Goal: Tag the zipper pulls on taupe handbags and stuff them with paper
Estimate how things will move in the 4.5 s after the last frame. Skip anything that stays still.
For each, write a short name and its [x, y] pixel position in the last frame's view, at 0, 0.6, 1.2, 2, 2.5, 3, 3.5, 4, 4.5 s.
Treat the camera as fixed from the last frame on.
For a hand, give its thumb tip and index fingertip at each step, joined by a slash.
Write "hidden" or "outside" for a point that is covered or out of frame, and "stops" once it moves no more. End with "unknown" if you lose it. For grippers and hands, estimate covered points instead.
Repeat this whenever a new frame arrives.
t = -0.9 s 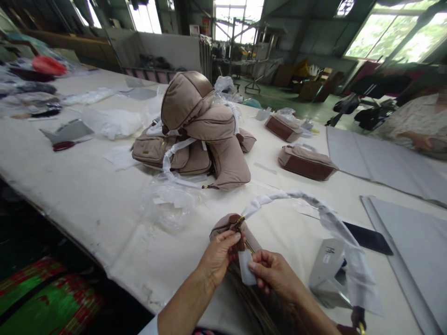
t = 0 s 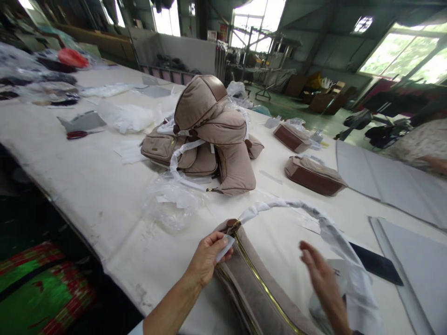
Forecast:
taupe handbag with wrapped handle: [258, 288] [231, 289] [232, 280] [229, 271] [226, 266] [227, 264] [234, 261] stops
small white paper strip: [225, 247] [220, 228] [216, 224] [211, 224] [208, 225] [207, 222] [210, 227] [214, 228] [214, 230]
left hand: [230, 237]/[229, 240] [227, 225]/[227, 226] [220, 226]/[221, 220] [213, 223]/[213, 222] [211, 222]/[217, 222] [210, 222]/[211, 219] [213, 226]/[213, 226] [217, 227]/[215, 227] [211, 223]/[213, 226]

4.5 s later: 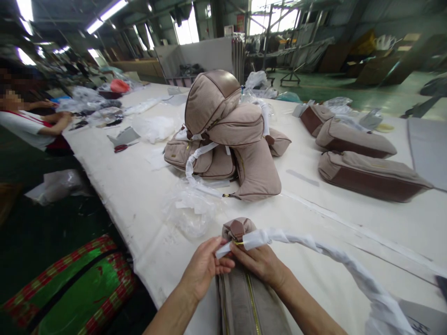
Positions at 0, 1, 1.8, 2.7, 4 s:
taupe handbag with wrapped handle: [248, 298] [242, 300] [240, 300] [237, 291] [243, 289]
small white paper strip: [223, 250] [216, 246] [213, 245] [214, 237] [218, 240]
left hand: [221, 240]/[225, 243] [226, 248]/[226, 241] [218, 243]/[218, 243] [220, 237]/[220, 242] [224, 240]/[221, 238]
right hand: [241, 255]/[231, 249] [230, 241]/[224, 246] [226, 244]/[220, 240] [227, 238]/[220, 232] [236, 247]/[226, 239]

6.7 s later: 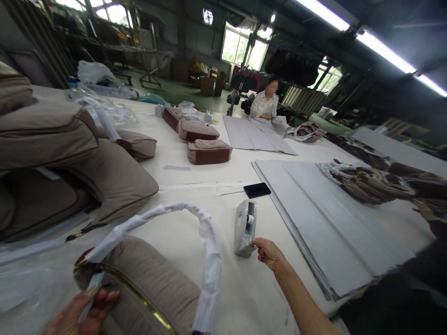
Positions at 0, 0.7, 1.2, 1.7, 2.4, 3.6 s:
taupe handbag with wrapped handle: hidden hidden [143, 304] [110, 325] stops
small white paper strip: hidden hidden [93, 283] [72, 301] [85, 295] [65, 328]
right hand: [252, 241]/[255, 243] [251, 251]/[257, 257] [193, 261]/[200, 264] [70, 299]/[86, 301] [97, 280]/[104, 278] [90, 300]/[77, 303]

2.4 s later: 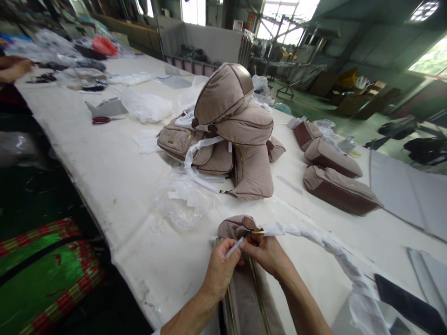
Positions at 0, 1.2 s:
small white paper strip: [235, 248] [226, 261]
left hand: [243, 246]/[243, 249] [235, 253]/[232, 246]
right hand: [243, 245]/[246, 248] [236, 254]/[228, 246]

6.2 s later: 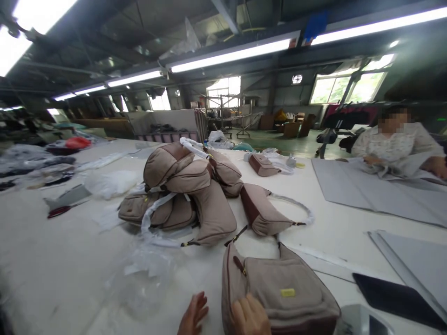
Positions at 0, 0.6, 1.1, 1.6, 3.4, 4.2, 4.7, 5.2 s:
taupe handbag with gold nameplate: [279, 293] [243, 310] outside outside hidden outside outside outside
small white paper strip: hidden hidden hidden hidden [131, 262] outside outside outside
left hand: [201, 298]/[205, 294] [206, 279]/[213, 263] [169, 315]/[185, 296] outside/[187, 299] unknown

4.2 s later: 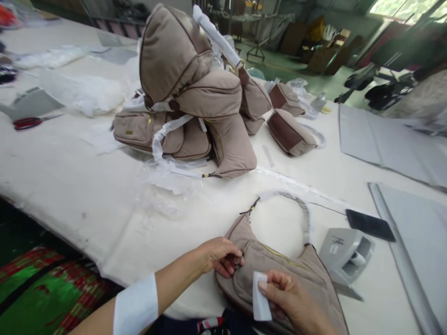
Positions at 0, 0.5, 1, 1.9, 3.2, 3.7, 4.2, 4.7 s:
taupe handbag with gold nameplate: [283, 279] [284, 292] [287, 286] [284, 290] [289, 294] stops
small white paper strip: [261, 296] [242, 293] [243, 273] [229, 260] [226, 270] [229, 264] [229, 260] [229, 264]
left hand: [242, 257]/[243, 264] [248, 257]/[245, 266] [244, 246]/[242, 262] [239, 257]/[233, 250] [233, 268]/[227, 271] [236, 262]/[232, 266] [234, 256]/[230, 262] [235, 261]/[230, 265]
right hand: [259, 282]/[263, 292] [238, 283]/[245, 286] [243, 258]/[244, 271] [237, 258]/[237, 263] [237, 261]/[240, 268] [238, 263]/[240, 267] [235, 259]/[236, 265] [235, 263]/[231, 264]

